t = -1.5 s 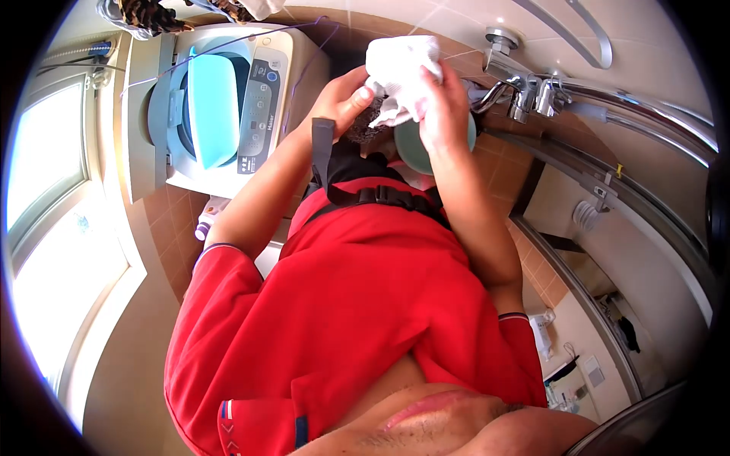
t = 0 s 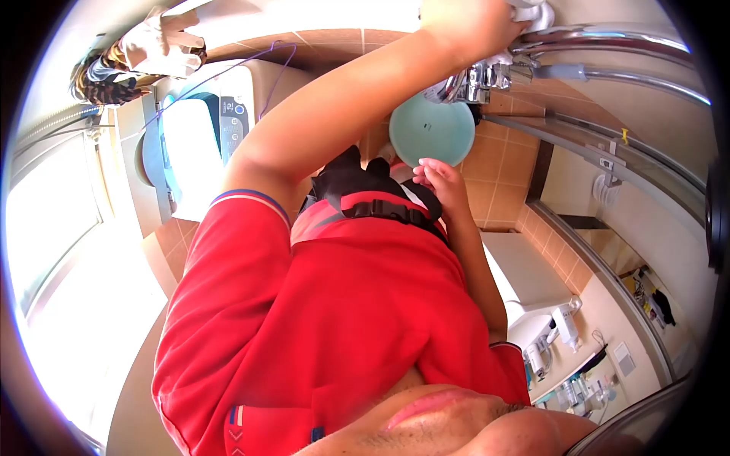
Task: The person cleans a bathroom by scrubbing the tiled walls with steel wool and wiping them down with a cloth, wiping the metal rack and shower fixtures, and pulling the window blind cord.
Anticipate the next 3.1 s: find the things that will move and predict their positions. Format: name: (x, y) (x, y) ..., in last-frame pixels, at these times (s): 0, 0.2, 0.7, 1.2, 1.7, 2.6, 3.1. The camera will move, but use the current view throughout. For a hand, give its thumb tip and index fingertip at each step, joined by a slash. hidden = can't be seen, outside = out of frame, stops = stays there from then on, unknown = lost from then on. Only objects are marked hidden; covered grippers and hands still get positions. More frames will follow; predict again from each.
white cloth: (532, 16) (429, 25) (294, 16) (378, 63) hidden (465, 205) (577, 149)
left hand: (527, 18)/(505, 2) (411, 7)/(391, 1) (292, 3)/(274, 7) (368, 59)/(349, 22) unknown
right hand: (426, 167)/(420, 162) (432, 166)/(424, 161) (437, 178)/(430, 172) (434, 172)/(428, 167) (437, 170)/(438, 157) (491, 258)/(487, 144) (553, 207)/(666, 130)

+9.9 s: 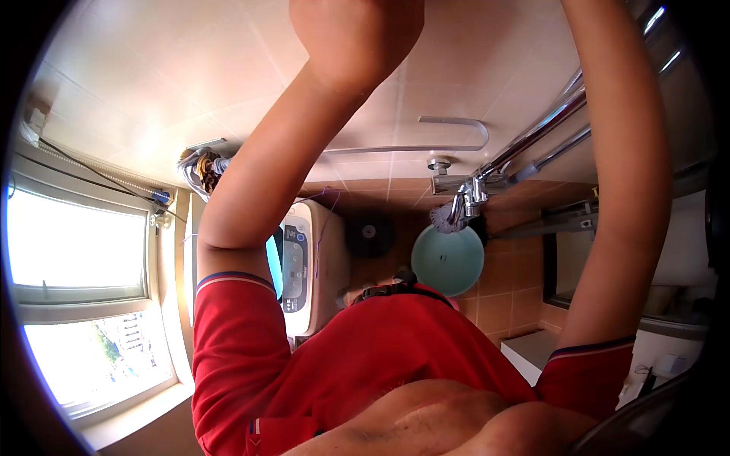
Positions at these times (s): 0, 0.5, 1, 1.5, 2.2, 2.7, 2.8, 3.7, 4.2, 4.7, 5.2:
white cloth: hidden hidden hidden hidden outside (184, 110) (191, 102) (156, 5) hidden hidden outside
steel wool scrubber: hidden hidden (357, 11) (366, 21) (304, 250) (322, 324) (322, 326) (339, 296) (316, 311) (325, 307) (336, 302)

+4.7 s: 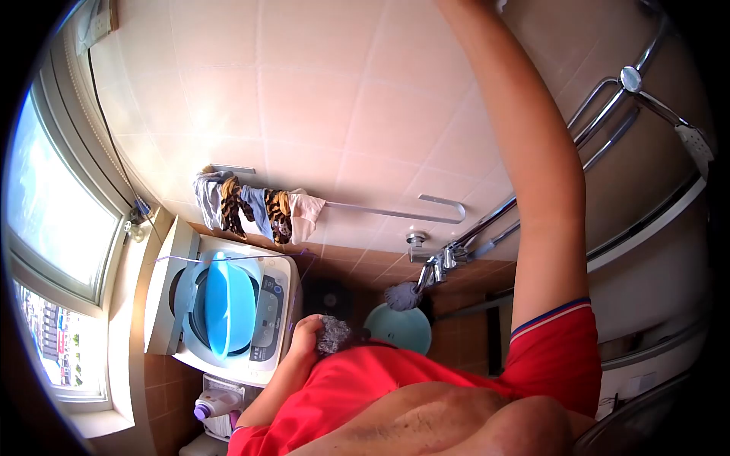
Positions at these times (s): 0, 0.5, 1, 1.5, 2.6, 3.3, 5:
white cloth: (467, 19) (448, 37) (425, 40) (399, 45) (353, 117) (533, 102) hidden
steel wool scrubber: (321, 345) (331, 341) (343, 334) (356, 327) (346, 335) (320, 348) hidden

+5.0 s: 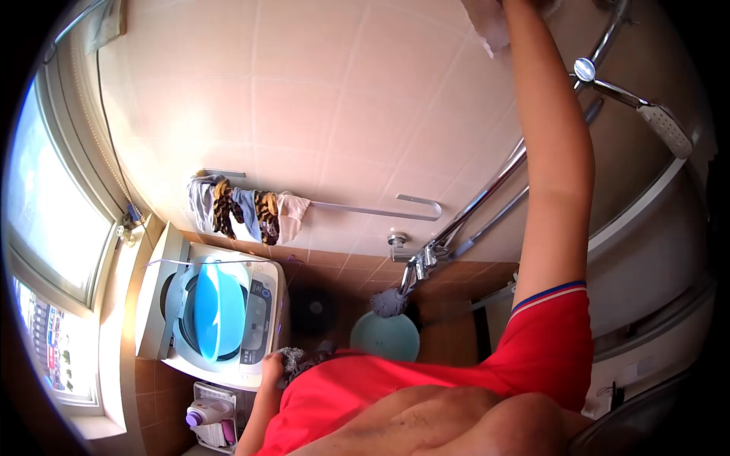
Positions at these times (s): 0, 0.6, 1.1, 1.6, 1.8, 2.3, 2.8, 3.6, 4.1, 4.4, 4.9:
white cloth: hidden (337, 44) (277, 14) (287, 18) outside outside outside outside (411, 89) (278, 280) (255, 281)
steel wool scrubber: hidden (295, 356) (278, 364) (277, 355) (278, 353) (285, 338) (294, 334) (290, 350) (273, 357) (291, 338) (259, 333)

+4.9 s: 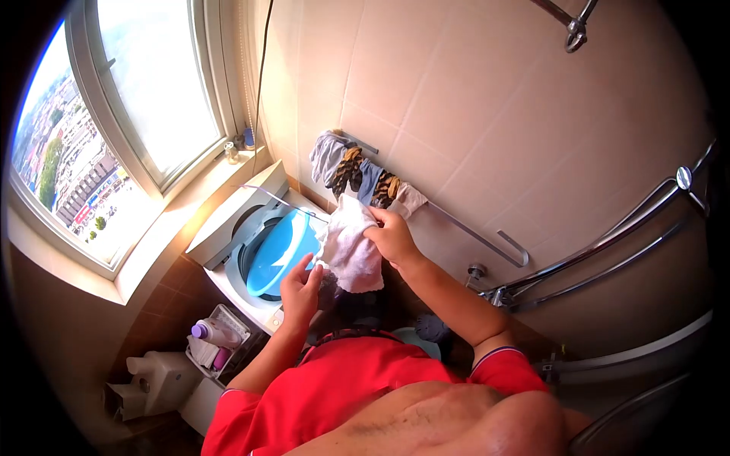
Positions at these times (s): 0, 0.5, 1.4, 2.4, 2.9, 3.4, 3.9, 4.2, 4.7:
white cloth: (350, 244) (327, 248) (293, 234) outside (558, 120) outside outside outside outside
steel wool scrubber: (326, 290) (334, 286) (429, 207) (633, 92) (645, 101) (635, 78) (635, 77) (631, 71) (630, 75)
left hand: (323, 268)/(311, 254) (312, 245)/(322, 239) (296, 239)/(295, 231) outside (567, 140)/(582, 125) outside outside outside (544, 3)/outside
right hand: (359, 231)/(351, 219) (358, 267)/(357, 250) (422, 220)/(423, 216) (625, 69)/(631, 72) (636, 81)/(641, 74) (625, 78)/(634, 69) (626, 83)/(633, 74) (621, 75)/(628, 65) (619, 75)/(626, 67)

